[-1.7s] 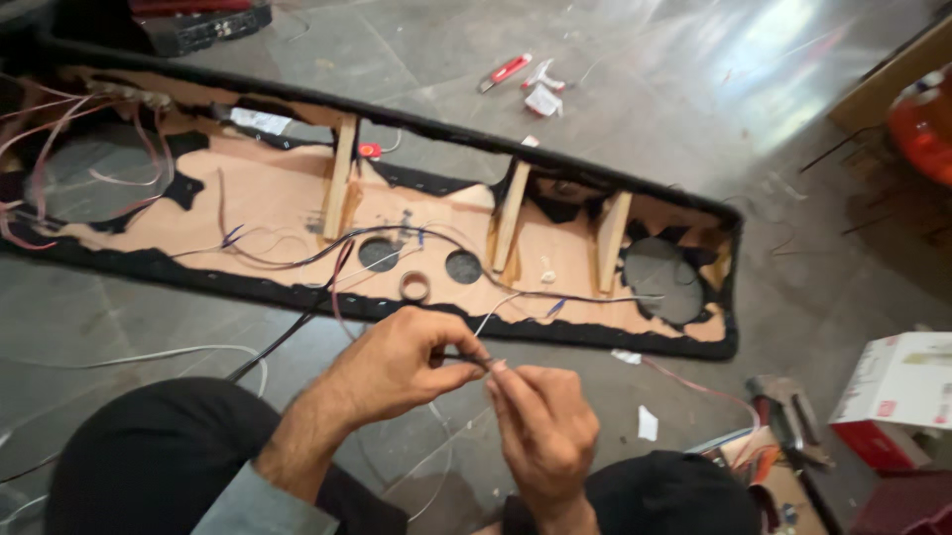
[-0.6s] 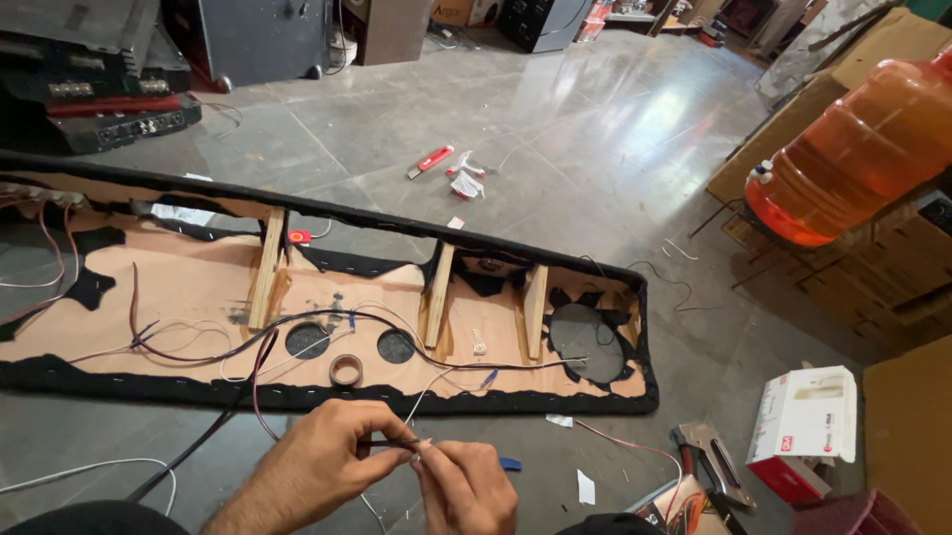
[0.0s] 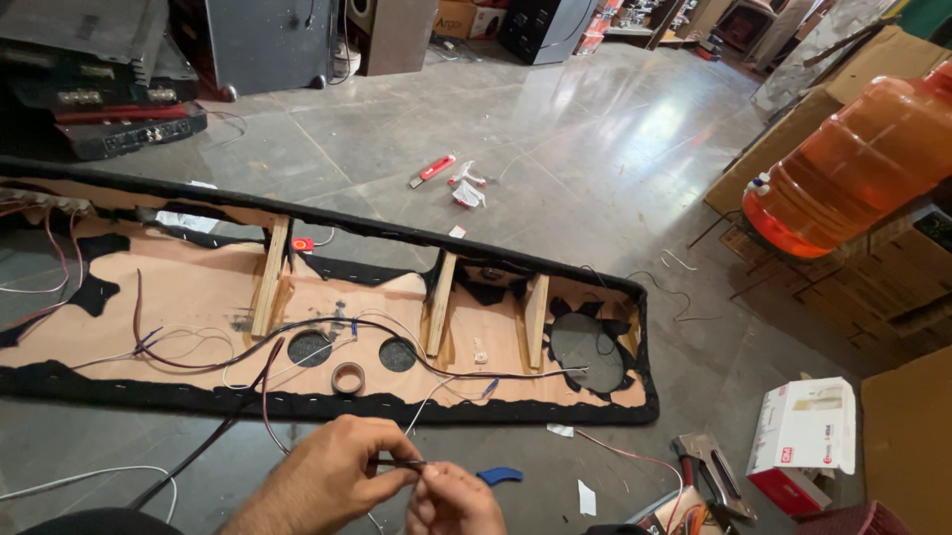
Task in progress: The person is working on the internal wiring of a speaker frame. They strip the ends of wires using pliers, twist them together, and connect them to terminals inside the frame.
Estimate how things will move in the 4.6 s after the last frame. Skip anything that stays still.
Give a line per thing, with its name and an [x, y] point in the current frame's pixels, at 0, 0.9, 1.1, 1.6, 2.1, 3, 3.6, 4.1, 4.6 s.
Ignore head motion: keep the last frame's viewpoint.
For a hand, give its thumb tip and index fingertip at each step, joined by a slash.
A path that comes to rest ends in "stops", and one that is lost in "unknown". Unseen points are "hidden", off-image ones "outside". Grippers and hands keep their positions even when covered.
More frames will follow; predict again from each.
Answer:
right hand: [431, 470]/[427, 488] [431, 473]/[442, 451] [422, 466]/[432, 455] [424, 467]/[430, 460] [433, 474]/[427, 488] [412, 479]/[429, 464] [429, 473]/[434, 475] [439, 474]/[434, 491] unknown

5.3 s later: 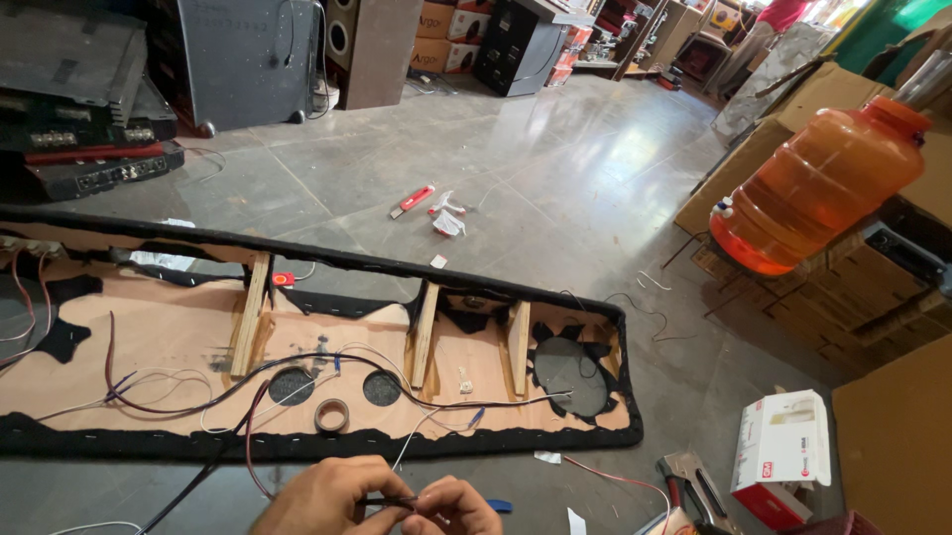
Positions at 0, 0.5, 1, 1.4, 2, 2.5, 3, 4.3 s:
right hand: [411, 518]/[425, 507] [418, 508]/[429, 506] [422, 505]/[434, 511] [427, 501]/[435, 515] [429, 504]/[440, 522] [412, 519]/[433, 504] [420, 511]/[435, 512] [428, 502]/[441, 516]

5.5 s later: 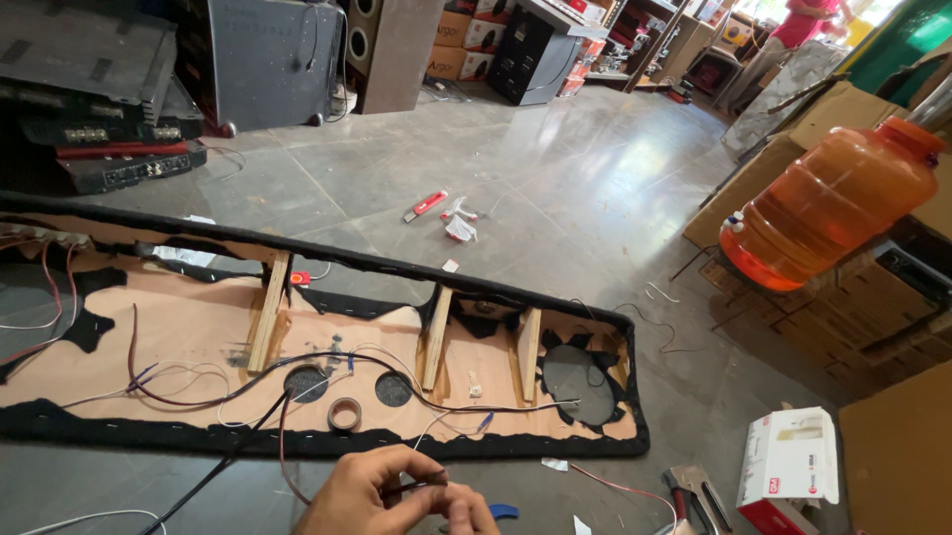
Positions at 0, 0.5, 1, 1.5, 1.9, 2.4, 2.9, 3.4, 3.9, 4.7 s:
red and black speaker wire: [283, 453] [283, 460] [287, 464] [309, 466] [311, 463] [317, 465] [315, 458] stops
thin white wire: [421, 437] [421, 437] [431, 434] [438, 434] [446, 430] [430, 435] [437, 432] [439, 437] [423, 445] [426, 447]
left hand: [434, 492]/[439, 473] [435, 482]/[433, 461] [431, 480]/[421, 471] [431, 489]/[435, 479] [421, 468]/[427, 462] [439, 501]/[446, 492] [436, 490]/[441, 479] [441, 479]/[445, 470] [446, 483]/[455, 477] [447, 483]/[456, 477]
right hand: [463, 502]/[444, 490] [418, 504]/[437, 498] [422, 501]/[440, 509] [454, 489]/[460, 476] [452, 496]/[456, 483] [468, 493]/[467, 482] [469, 494]/[467, 483] [475, 496]/[468, 486] [475, 495]/[466, 493] [480, 495]/[469, 502]

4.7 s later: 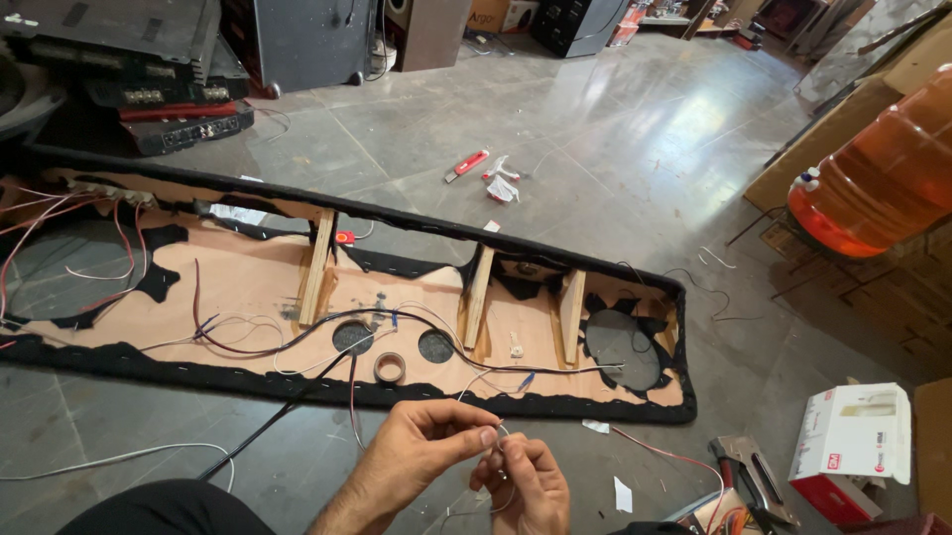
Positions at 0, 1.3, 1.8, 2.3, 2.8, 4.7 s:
red and black speaker wire: [353, 404] [354, 405] [353, 403] [361, 422] [365, 429] [342, 391]
thin white wire: [466, 389] [469, 386] [468, 386] [454, 412] [453, 416] [463, 389]
left hand: [485, 433]/[495, 428] [488, 437]/[488, 435] [485, 446]/[487, 449] [486, 492]/[485, 502] [490, 513]/[485, 522] [465, 462]/[462, 455]
right hand: [518, 447]/[507, 454] [503, 455]/[497, 461] [531, 449]/[524, 446] [502, 510]/[497, 470] [505, 528]/[499, 492] [475, 458]/[488, 446]

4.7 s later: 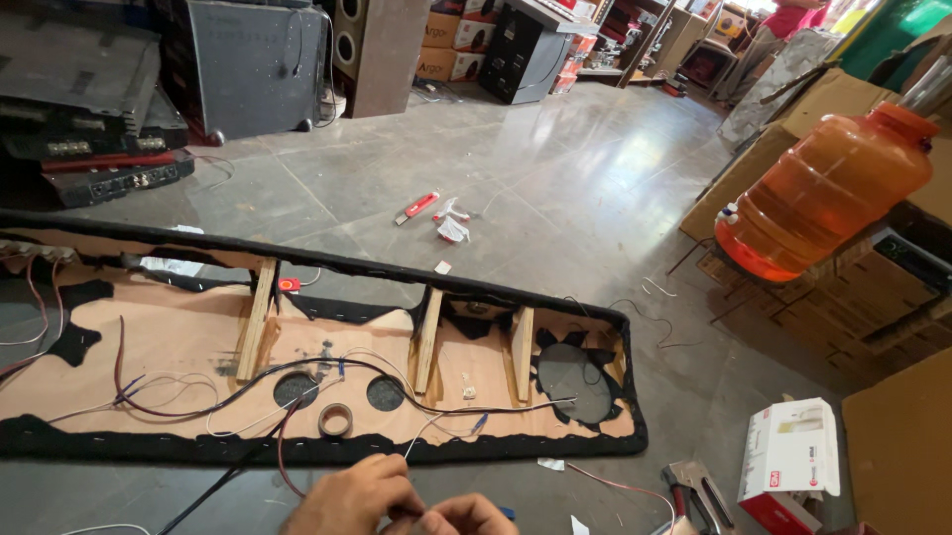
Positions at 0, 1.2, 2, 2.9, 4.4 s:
red and black speaker wire: [281, 455] [294, 457] [272, 465] [286, 469] [265, 469]
thin white wire: [412, 443] [406, 445] [410, 448] [400, 451] [401, 458]
left hand: [412, 522]/[409, 515] [420, 533]/[411, 528] [407, 528]/[404, 517] outside/[410, 534] [401, 525]/[400, 514]
right hand: [426, 516]/[441, 501] [429, 511]/[426, 520] [427, 529]/[440, 509] [446, 525]/outside [444, 522]/[442, 508]

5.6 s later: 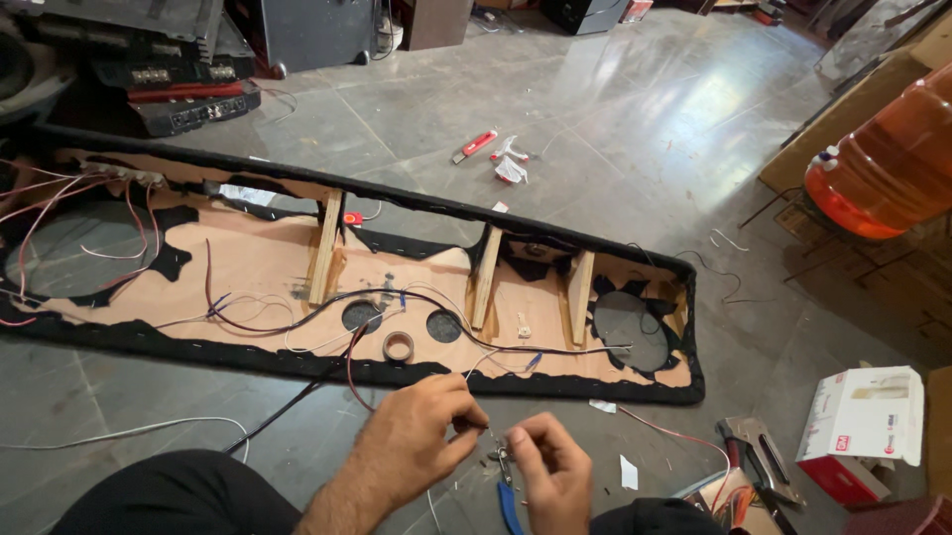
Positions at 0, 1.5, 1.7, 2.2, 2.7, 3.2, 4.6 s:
left hand: [474, 440]/[471, 428] [484, 436]/[480, 430] [485, 436]/[479, 431] [483, 437]/[478, 431] [484, 437]/[478, 431] [484, 436]/[479, 433] [492, 434]/[491, 424]
right hand: [515, 431]/[511, 438] [504, 435]/[495, 448] [504, 436]/[496, 449] [504, 436]/[496, 451] [505, 433]/[496, 450] [506, 430]/[498, 450] [487, 445]/[505, 430]

